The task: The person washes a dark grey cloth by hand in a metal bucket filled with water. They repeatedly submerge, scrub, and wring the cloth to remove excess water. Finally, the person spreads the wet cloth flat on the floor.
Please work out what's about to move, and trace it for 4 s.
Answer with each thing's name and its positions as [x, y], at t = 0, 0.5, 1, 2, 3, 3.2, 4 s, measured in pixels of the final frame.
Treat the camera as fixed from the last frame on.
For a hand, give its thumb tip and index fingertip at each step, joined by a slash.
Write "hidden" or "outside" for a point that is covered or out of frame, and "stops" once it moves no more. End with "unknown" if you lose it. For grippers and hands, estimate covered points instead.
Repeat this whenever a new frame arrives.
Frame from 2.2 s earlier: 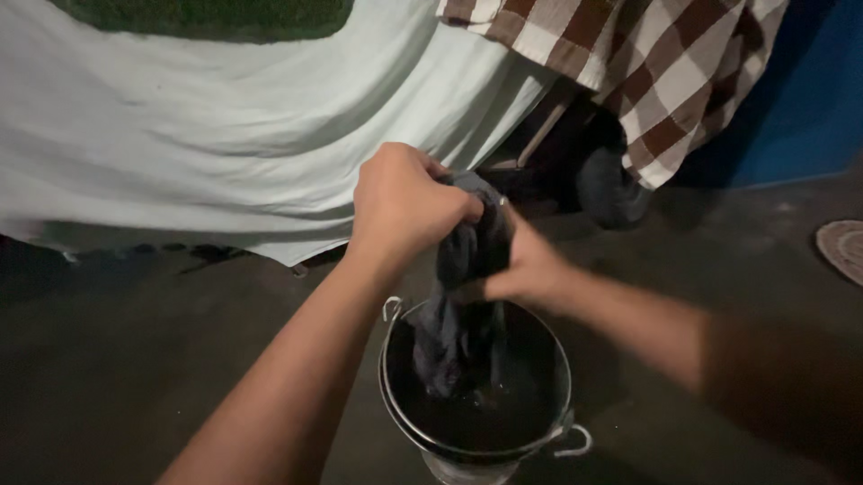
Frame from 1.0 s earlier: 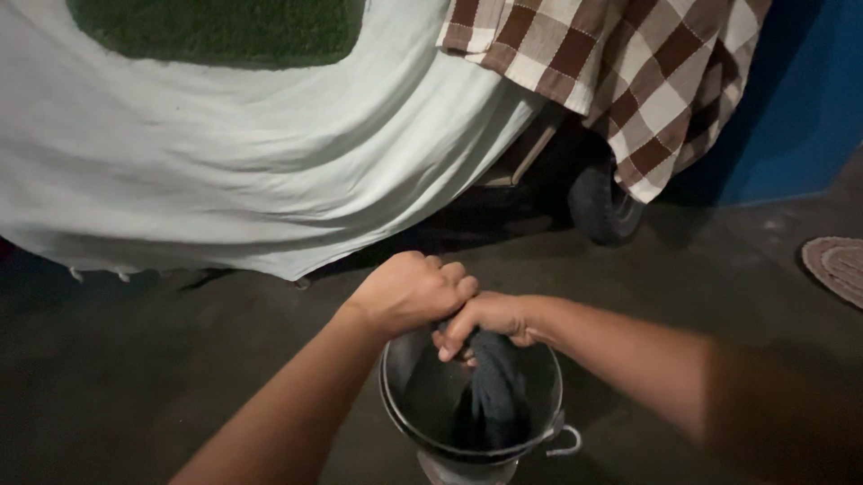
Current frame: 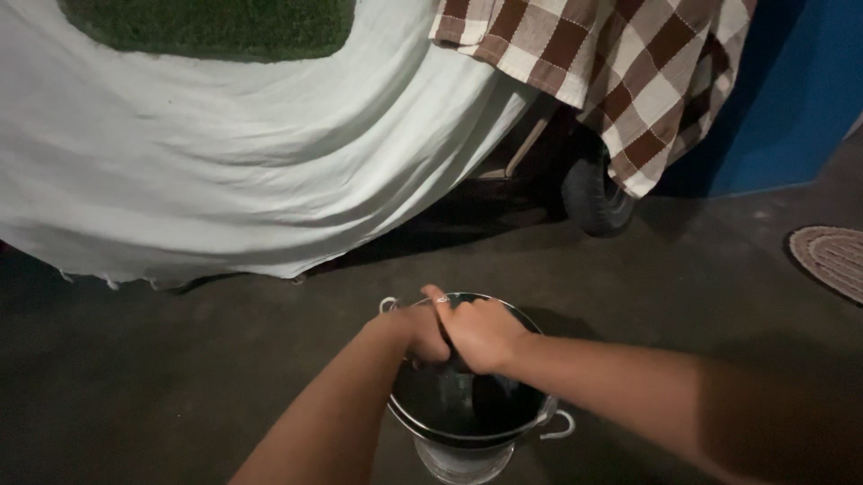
dark grey cloth: [465, 380] [470, 327] [490, 355] [505, 388] [472, 251] [460, 250] [433, 442]
left hand: [436, 352]/[437, 351] [448, 332]/[425, 266] [454, 323]/[480, 297] [445, 355]/[441, 343] [505, 325]/[438, 278] [476, 311]/[464, 303] [462, 351]/[466, 338]
right hand: [471, 344]/[433, 282] [464, 343]/[462, 322] [473, 365]/[459, 352] [467, 341]/[448, 256] [436, 233]/[445, 255] [420, 241]/[427, 259] [467, 430]/[437, 421]

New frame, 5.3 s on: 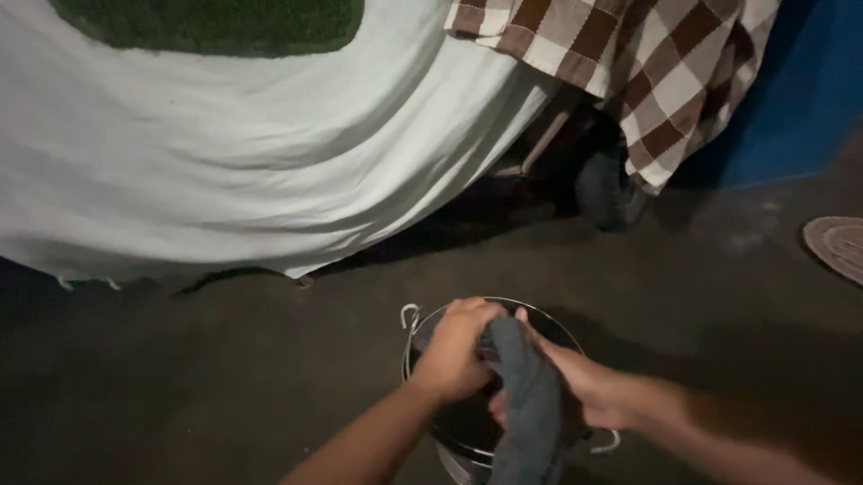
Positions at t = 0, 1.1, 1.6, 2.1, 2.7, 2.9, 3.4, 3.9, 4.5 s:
dark grey cloth: [526, 397] [499, 383] [503, 387] [476, 386] [482, 388] [478, 376] [483, 387] [483, 400] [491, 435]
left hand: [498, 361]/[505, 329] [399, 338]/[434, 316] [484, 298]/[480, 315] [472, 320]/[456, 306] [448, 298]/[455, 311] [449, 292]/[471, 266] [515, 323]/[517, 316] [492, 284]/[489, 315] [496, 287]/[488, 315]
right hand: [531, 315]/[508, 361] [519, 339]/[476, 330] [479, 345]/[453, 363] [448, 378]/[466, 374] [461, 352]/[449, 358] [472, 341]/[447, 350] [455, 367]/[447, 366] [461, 358]/[458, 363] [465, 359]/[465, 367]

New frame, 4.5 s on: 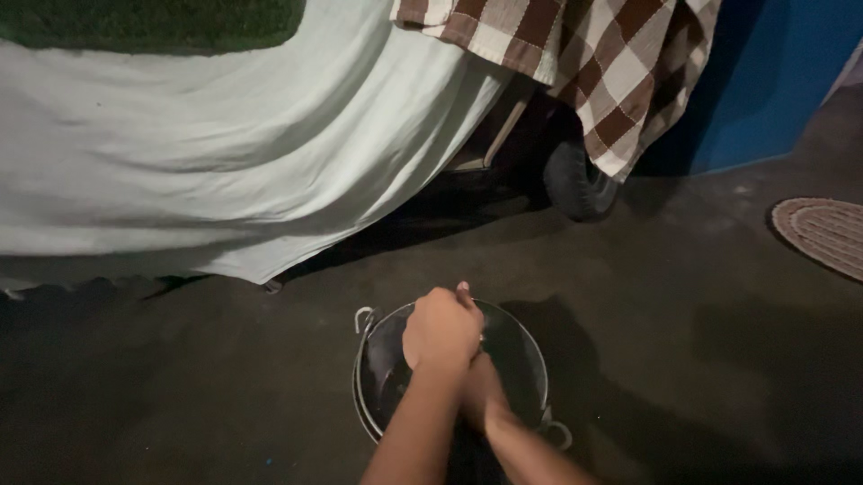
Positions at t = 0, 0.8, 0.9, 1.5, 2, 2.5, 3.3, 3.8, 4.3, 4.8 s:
dark grey cloth: [465, 438] [474, 457] [473, 456] [454, 392] [450, 413] [432, 433] [455, 384] [424, 325] [440, 343] [367, 413]
left hand: [462, 286]/[458, 316] [465, 288]/[460, 309] [467, 287]/[458, 313] [398, 312]/[445, 281] [458, 330]/[452, 321] [448, 309]/[430, 318] [426, 336]/[451, 290] [446, 318]/[412, 288] [364, 287]/[373, 290] [437, 327]/[431, 363]
right hand: [439, 361]/[440, 369] [443, 366]/[447, 356] [443, 366]/[447, 359] [425, 352]/[397, 368] [421, 379]/[419, 394] [400, 365]/[401, 363] [446, 309]/[446, 320] [454, 306]/[445, 309] [409, 344]/[449, 315] [360, 432]/[350, 417]

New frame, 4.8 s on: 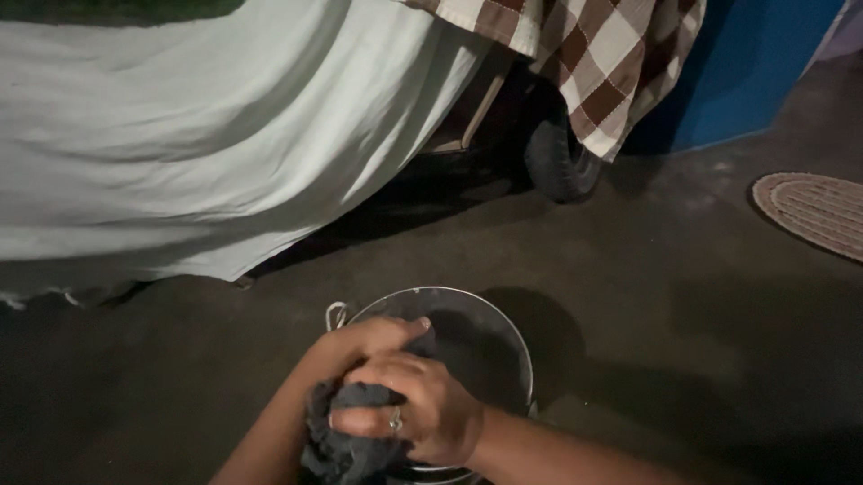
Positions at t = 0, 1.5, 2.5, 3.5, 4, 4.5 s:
dark grey cloth: [357, 411] [405, 311] [370, 350] [391, 347] [396, 346] [372, 380]
left hand: [426, 318]/[421, 355] [377, 358]/[371, 264] [391, 280]/[400, 297] [421, 292]/[419, 319] [419, 283]/[416, 317] [393, 279]/[409, 304]
right hand: [349, 433]/[337, 419] [459, 291]/[430, 293] [389, 388]/[428, 332] [343, 448]/[334, 420] [373, 425]/[363, 430] [384, 382]/[369, 335]

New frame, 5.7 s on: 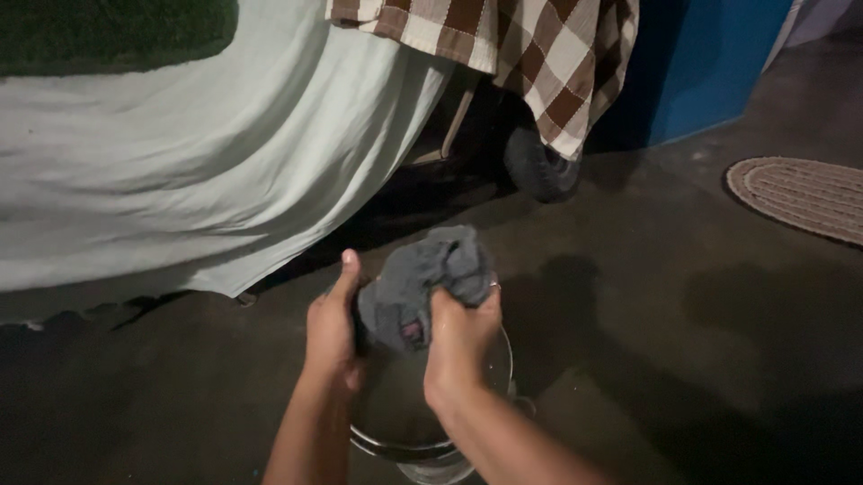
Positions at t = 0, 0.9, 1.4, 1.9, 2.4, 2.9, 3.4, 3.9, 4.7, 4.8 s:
dark grey cloth: [418, 286] [344, 392] [355, 388] [360, 382] [412, 280] [364, 310] [393, 283] [347, 348] [433, 347] [438, 353]
left hand: [351, 252]/[377, 279] [394, 305]/[384, 303] [399, 308]/[392, 315] [390, 266]/[390, 303] [358, 283]/[361, 262] [331, 275]/[346, 266] [340, 265]/[351, 262] [377, 246]/[389, 300] [445, 265]/[425, 282] [456, 270]/[437, 286]
right hand: [434, 290]/[454, 261] [345, 442]/[330, 443] [333, 434]/[324, 426] [367, 431]/[351, 423] [450, 248]/[436, 240] [417, 289]/[391, 288] [387, 281]/[418, 253] [347, 416]/[329, 407] [402, 450]/[403, 433] [404, 444]/[400, 428]

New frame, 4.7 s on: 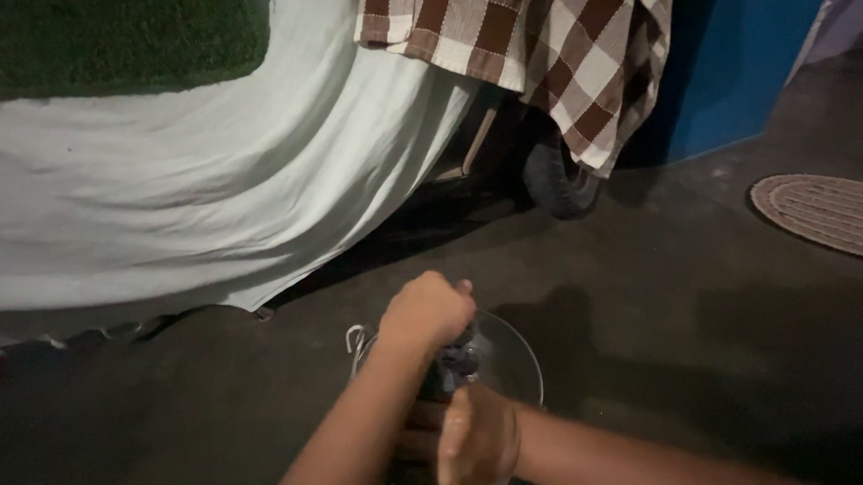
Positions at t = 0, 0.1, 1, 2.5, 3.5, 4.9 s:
dark grey cloth: [452, 366] [457, 372] [456, 357] [332, 340] [204, 461] outside
left hand: [465, 285]/[444, 301] [476, 289]/[456, 305] [462, 283]/[447, 301] [218, 326]/[224, 295] outside/[119, 466] outside
right hand: [420, 470]/[421, 453] [422, 464]/[418, 448] [418, 440]/[387, 431] [366, 281]/[317, 324] [189, 371]/[203, 348] outside

